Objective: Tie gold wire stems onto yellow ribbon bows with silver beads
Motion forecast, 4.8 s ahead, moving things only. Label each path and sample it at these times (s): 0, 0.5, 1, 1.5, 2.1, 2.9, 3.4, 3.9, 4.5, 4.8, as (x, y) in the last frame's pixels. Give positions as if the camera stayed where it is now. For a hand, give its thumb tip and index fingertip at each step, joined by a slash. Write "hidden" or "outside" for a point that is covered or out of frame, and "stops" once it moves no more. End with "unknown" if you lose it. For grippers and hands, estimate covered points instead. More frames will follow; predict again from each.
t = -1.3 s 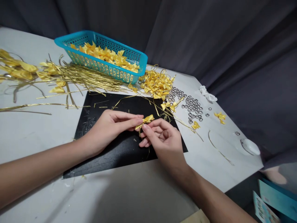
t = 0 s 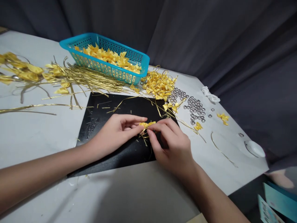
yellow ribbon bow: (146, 126) (148, 133) (149, 122) (155, 109) (139, 107) (142, 109) (143, 108) (146, 112) (144, 110) (148, 112)
gold wire stem: (144, 136) (145, 139) (147, 130) (148, 119) (144, 115) (147, 124) (144, 120) (143, 121) (145, 123) (144, 125)
left hand: (147, 127)/(148, 121) (149, 135)/(149, 130) (148, 127)/(145, 117) (147, 127)/(146, 127) (146, 110)/(141, 111) (147, 112)/(139, 108) (145, 111)/(141, 112) (146, 114)/(143, 117) (145, 112)/(141, 114) (147, 115)/(144, 117)
right hand: (151, 131)/(146, 130) (149, 130)/(147, 134) (152, 122)/(153, 126) (158, 105)/(157, 113) (141, 117)/(143, 111) (183, 121)/(162, 115) (148, 121)/(144, 120) (147, 128)/(138, 129) (154, 124)/(153, 126) (151, 131)/(151, 134)

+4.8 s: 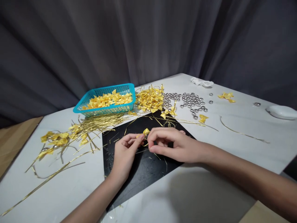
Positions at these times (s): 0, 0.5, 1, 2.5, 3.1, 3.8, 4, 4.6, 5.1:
yellow ribbon bow: (144, 133) (143, 131) (145, 132) (145, 139) (146, 139) (153, 142) stops
gold wire stem: (145, 145) (144, 141) hidden hidden (153, 147) (155, 148) stops
left hand: (145, 135)/(145, 137) (143, 133)/(142, 134) (145, 134)/(143, 134) (151, 140)/(152, 139) (152, 139)/(152, 140) (152, 142)/(153, 144) (152, 141)/(152, 143) (154, 142)/(153, 142) (154, 143)/(153, 144)
right hand: (149, 149)/(152, 151) (142, 137)/(145, 139) (142, 142)/(146, 143) (150, 139)/(149, 140) (150, 138)/(148, 140) (154, 132)/(156, 134) (152, 138)/(152, 135) (151, 137)/(151, 140) (154, 139)/(153, 142)

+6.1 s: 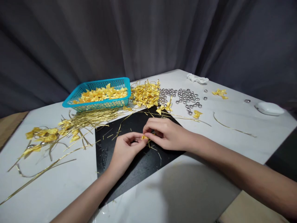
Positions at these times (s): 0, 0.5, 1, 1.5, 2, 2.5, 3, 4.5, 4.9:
yellow ribbon bow: (145, 138) (146, 137) (151, 139) (147, 137) (148, 140) (148, 141) (148, 139) (151, 140) (147, 136)
right hand: (147, 134)/(145, 137) (147, 134)/(148, 137) (147, 135)/(150, 136) (149, 133)/(149, 136) (149, 134)/(151, 138) (151, 135)/(150, 138) (149, 134)/(146, 134) (148, 136)/(151, 138) (149, 133)/(152, 137)

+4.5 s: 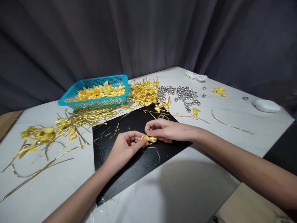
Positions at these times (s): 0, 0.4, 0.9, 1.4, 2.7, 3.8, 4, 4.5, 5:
yellow ribbon bow: (149, 138) (145, 134) (138, 129) (141, 130) (138, 126) (136, 125) (136, 125) (134, 124) (138, 126)
gold wire stem: (149, 144) (149, 141) (147, 139) (145, 138) hidden hidden hidden (140, 129) (146, 128)
left hand: (151, 140)/(149, 140) (149, 136)/(147, 135) (143, 130)/(142, 129) (146, 132)/(144, 132) (140, 129)/(133, 125) (138, 128)/(130, 130) (139, 128)/(129, 129) (137, 127)/(127, 127) (139, 129)/(130, 129)
right hand: (146, 134)/(150, 136) (147, 131)/(150, 135) (147, 133)/(145, 134) (144, 128)/(145, 131) (142, 131)/(140, 133) (138, 130)/(136, 132) (138, 130)/(138, 134) (145, 126)/(142, 126) (154, 127)/(151, 130)

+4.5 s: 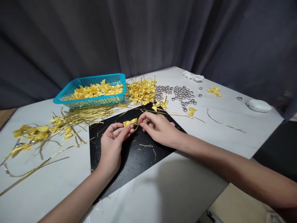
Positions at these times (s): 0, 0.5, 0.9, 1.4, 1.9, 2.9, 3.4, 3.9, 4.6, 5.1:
yellow ribbon bow: (130, 123) (135, 125) (135, 125) (133, 124) (133, 125) (133, 124) (133, 125) (133, 125) (139, 129) (143, 131)
gold wire stem: (137, 127) (143, 126) (141, 126) (140, 127) (143, 125) (137, 131) (138, 131) (137, 132) (142, 125) (146, 120)
left hand: (133, 125)/(124, 125) (136, 127)/(127, 128) (138, 128)/(129, 128) (135, 127)/(127, 129) (136, 127)/(127, 126) (134, 126)/(126, 126) (135, 126)/(126, 127) (135, 127)/(127, 127) (141, 131)/(141, 132) (142, 130)/(142, 131)
right hand: (142, 124)/(139, 124) (151, 126)/(148, 129) (146, 125)/(142, 124) (147, 127)/(145, 131) (153, 123)/(148, 125) (143, 129)/(143, 132) (147, 127)/(142, 128) (143, 127)/(142, 128) (138, 127)/(137, 128) (147, 106)/(144, 108)

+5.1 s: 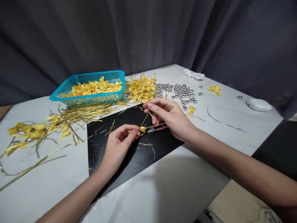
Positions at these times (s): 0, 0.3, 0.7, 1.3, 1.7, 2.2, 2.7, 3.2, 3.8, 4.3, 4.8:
yellow ribbon bow: (142, 129) (142, 129) (141, 131) (133, 121) (135, 122) (136, 124) (133, 125) (135, 124) (133, 122) (134, 123) (128, 120)
gold wire stem: (145, 118) (145, 118) (146, 121) hidden hidden hidden (138, 131) (136, 129) (135, 128) stops
left hand: (141, 129)/(141, 130) (140, 129)/(140, 129) (141, 130)/(141, 128) (135, 124)/(134, 125) (137, 126)/(136, 128) (136, 126)/(137, 128) (134, 125)/(135, 129) (138, 127)/(136, 130) (135, 125)/(134, 126) (136, 125)/(135, 127) (133, 122)/(130, 125)
right hand: (147, 104)/(144, 106) (147, 103)/(145, 105) (146, 104)/(145, 108) (135, 128)/(137, 129) (136, 129)/(137, 132) (140, 130)/(140, 135) (136, 126)/(140, 127) (139, 130)/(139, 134) (135, 128)/(137, 134) (135, 129)/(136, 133) (139, 131)/(136, 134)

